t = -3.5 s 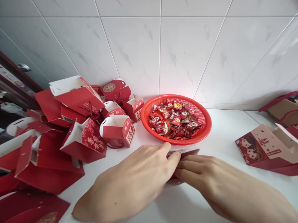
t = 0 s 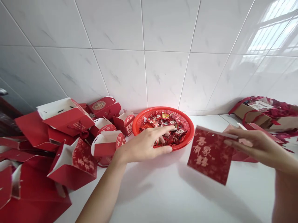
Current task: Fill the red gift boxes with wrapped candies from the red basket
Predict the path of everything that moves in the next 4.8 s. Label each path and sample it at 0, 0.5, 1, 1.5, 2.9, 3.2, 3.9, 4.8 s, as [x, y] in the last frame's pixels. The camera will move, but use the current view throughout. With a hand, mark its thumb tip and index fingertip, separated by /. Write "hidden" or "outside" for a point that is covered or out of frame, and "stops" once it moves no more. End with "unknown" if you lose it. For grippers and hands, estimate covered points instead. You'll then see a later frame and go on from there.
red gift box with floral print and gold characters: [212, 155] [218, 142] [230, 146] stops
red gift box with gold emblem and rounded white-lined flaps: outside outside outside outside hidden [144, 201] [168, 176] [165, 176]
left hand: [172, 148]/[175, 127] [167, 148]/[172, 134] [167, 148]/[172, 136] [169, 151]/[175, 139] unknown
right hand: [226, 138]/[218, 141] [229, 136]/[225, 133] [196, 146]/[193, 140] [202, 143]/[206, 138] [203, 149]/[201, 144] [204, 149]/[202, 145] [174, 168]/[175, 153] [183, 158]/[179, 165]

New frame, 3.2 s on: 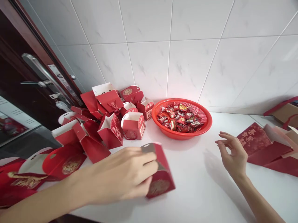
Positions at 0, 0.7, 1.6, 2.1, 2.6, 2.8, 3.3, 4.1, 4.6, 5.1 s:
red gift box with gold emblem and rounded white-lined flaps: [156, 170] [180, 155] [176, 153] [178, 160] [172, 162] [171, 160] [168, 155] [169, 146] stops
left hand: [140, 178]/[135, 186] [180, 156]/[177, 159] [178, 166]/[183, 166] [189, 182]/[188, 178] [174, 181]/[175, 155] [172, 179]/[175, 146] [170, 172]/[173, 144] [175, 139]/[176, 136] [172, 114]/[171, 112] [171, 114]/[172, 109]
right hand: [220, 141]/[219, 138] [185, 148]/[189, 136] [195, 144]/[190, 148] [190, 152]/[190, 151] [179, 163]/[188, 156] [179, 163]/[186, 157] [175, 158]/[183, 156] [182, 120]/[183, 121] [179, 127]/[170, 117] [176, 130]/[170, 120]

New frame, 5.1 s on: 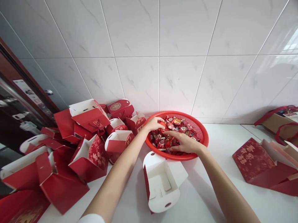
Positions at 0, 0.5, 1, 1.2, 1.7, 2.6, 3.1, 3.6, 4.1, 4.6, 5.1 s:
red and gold wrapped candy packet: hidden [175, 136] [177, 132] [178, 133] [179, 133] [182, 126] [183, 127] [183, 127] [188, 125] stops
left hand: [164, 130]/[165, 123] [165, 115]/[161, 116] [164, 120]/[162, 111] [164, 119]/[162, 111] [162, 120]/[163, 118] [163, 138]/[166, 132] [165, 135]/[165, 135] [165, 135]/[166, 136] [166, 132]/[169, 130] [171, 134]/[168, 136] [171, 137]/[167, 137]
right hand: [170, 149]/[163, 137] [172, 138]/[173, 136] [178, 125]/[182, 126] [177, 126]/[182, 127] [179, 125]/[183, 127] [183, 121]/[187, 123] [184, 121]/[187, 123] [184, 121]/[187, 122] [190, 121]/[193, 122] [188, 122]/[192, 123] [188, 123]/[191, 124]

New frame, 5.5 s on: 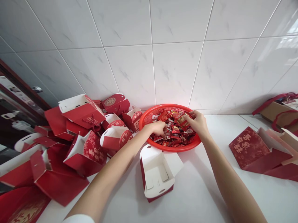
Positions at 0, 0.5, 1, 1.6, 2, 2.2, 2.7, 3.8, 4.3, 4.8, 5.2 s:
red and gold wrapped candy packet: [183, 119] [182, 119] [182, 119] [181, 119] [181, 119] [182, 119] [186, 116] [172, 118] stops
small red and gold wrapped candy: hidden hidden hidden hidden [171, 130] [169, 126] [162, 118] [165, 116] [170, 115] stops
left hand: [164, 139]/[163, 136] [164, 131]/[166, 131] [167, 134]/[171, 132] [171, 138]/[178, 134] [170, 134]/[174, 135] [169, 127]/[169, 130] [158, 116]/[161, 115] [166, 116]/[167, 113] [171, 119]/[172, 116] [173, 118]/[172, 117] [170, 116]/[170, 112]
right hand: [184, 115]/[187, 116] [184, 116]/[186, 116] [183, 115]/[186, 116] [183, 114]/[185, 115] [183, 114]/[186, 115] [183, 114]/[186, 115] [186, 110]/[191, 112] [174, 115]/[176, 119] [174, 114]/[177, 119] [173, 114]/[177, 119] [169, 118]/[171, 117]

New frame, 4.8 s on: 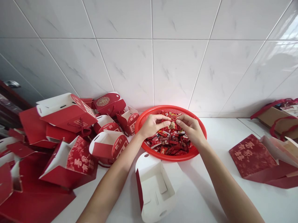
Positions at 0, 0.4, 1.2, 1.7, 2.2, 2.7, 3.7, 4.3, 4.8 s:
left hand: [174, 124]/[173, 122] [171, 121]/[170, 116] [173, 124]/[171, 123] [175, 124]/[173, 122] [176, 121]/[175, 120] [173, 122]/[173, 121] [172, 122]/[172, 121] [174, 121]/[172, 121] [172, 115]/[172, 121]
right hand: [175, 119]/[178, 125] [170, 124]/[172, 123] [173, 123]/[175, 123] [178, 119]/[179, 122] [181, 117]/[178, 116] [183, 113]/[185, 122] [185, 111]/[187, 128] [184, 112]/[190, 130] [176, 118]/[175, 121]

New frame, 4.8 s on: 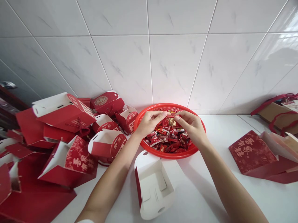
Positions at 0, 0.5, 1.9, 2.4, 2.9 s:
small dark red and white wrapped candy: hidden [156, 123] [160, 119] [164, 119] [166, 120]
left hand: [170, 112]/[171, 118] [154, 125]/[161, 122] [162, 126]/[163, 115] [169, 126]/[165, 116] [170, 125]/[169, 116]
right hand: [174, 116]/[173, 119] [178, 113]/[180, 114] [178, 114]/[179, 114] [177, 115]/[177, 114] [172, 117]/[172, 119]

